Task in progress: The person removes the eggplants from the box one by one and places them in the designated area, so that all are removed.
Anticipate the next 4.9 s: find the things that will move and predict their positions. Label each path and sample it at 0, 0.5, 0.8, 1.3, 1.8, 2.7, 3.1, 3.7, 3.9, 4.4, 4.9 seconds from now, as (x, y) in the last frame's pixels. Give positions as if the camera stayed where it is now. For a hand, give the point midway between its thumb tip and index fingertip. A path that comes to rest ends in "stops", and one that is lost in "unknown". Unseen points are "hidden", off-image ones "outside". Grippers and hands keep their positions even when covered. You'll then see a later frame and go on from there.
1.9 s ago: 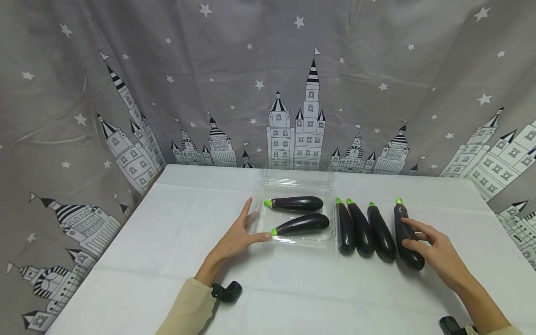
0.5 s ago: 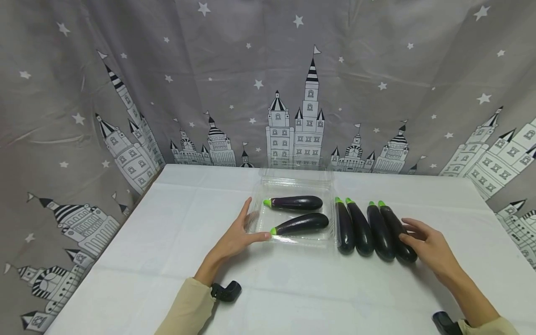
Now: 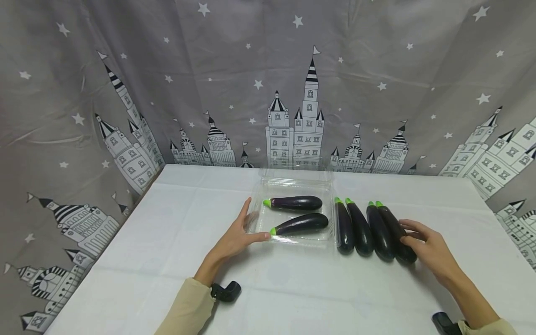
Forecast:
dark purple eggplant: (301, 223) (301, 223) (301, 223) (301, 223) (301, 223) (301, 223) (301, 223) (300, 223) (299, 223) (293, 222) (290, 229)
right hand: (389, 228) (386, 228) (388, 227) (389, 224) (381, 222) (333, 225) (301, 221) (285, 217) (282, 220) (281, 221) (280, 226)

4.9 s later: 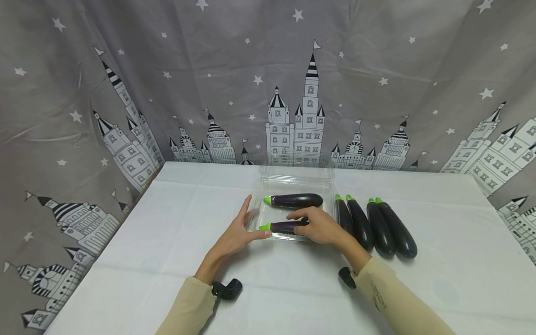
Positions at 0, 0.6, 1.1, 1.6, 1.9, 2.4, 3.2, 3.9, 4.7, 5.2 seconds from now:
dark purple eggplant: (291, 227) (294, 224) (296, 216) (298, 212) (301, 211) (305, 209) (309, 202) (320, 211) (360, 228) (389, 233)
right hand: (280, 223) (281, 222) (283, 215) (284, 209) (285, 207) (290, 205) (298, 195) (306, 202) (346, 218) (376, 222)

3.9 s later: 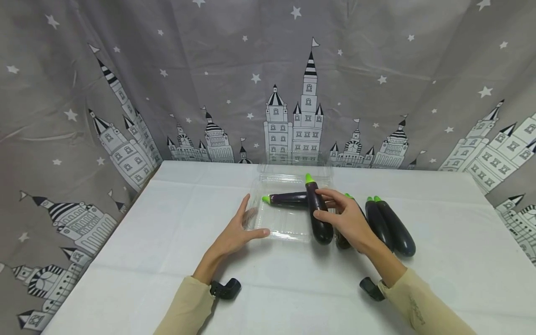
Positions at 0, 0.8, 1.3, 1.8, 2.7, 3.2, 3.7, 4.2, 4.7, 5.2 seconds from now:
dark purple eggplant: (318, 210) (359, 227) (388, 232) (414, 230) (425, 231) (424, 231) (420, 233) stops
right hand: (304, 201) (344, 218) (374, 221) (400, 218) (409, 220) stops

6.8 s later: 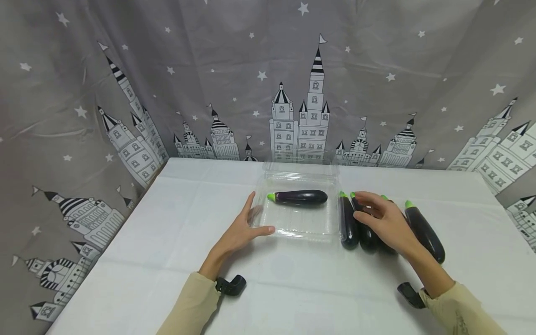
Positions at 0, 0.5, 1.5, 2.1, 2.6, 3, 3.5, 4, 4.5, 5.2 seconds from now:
dark purple eggplant: (299, 196) (299, 196) (299, 197) (294, 209) (292, 214) (292, 216) (291, 215) (292, 212) (293, 202) (309, 201)
right hand: (343, 202) (316, 203) (292, 193) (288, 201) (285, 212) (283, 216) (283, 216) (283, 213) (286, 204) (294, 196)

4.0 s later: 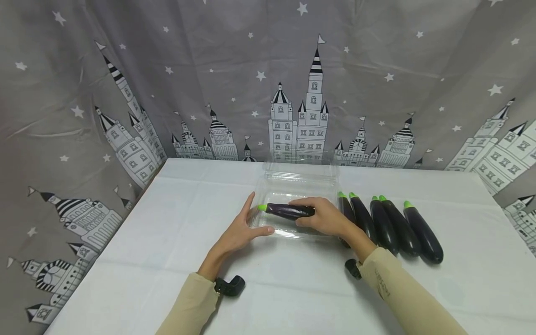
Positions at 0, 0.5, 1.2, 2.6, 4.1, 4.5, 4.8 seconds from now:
dark purple eggplant: (291, 212) (292, 202) (308, 201) (335, 210) (437, 227) (448, 232) (448, 234)
right hand: (281, 213) (284, 204) (293, 196) (319, 203) (421, 217) (430, 218) (429, 219)

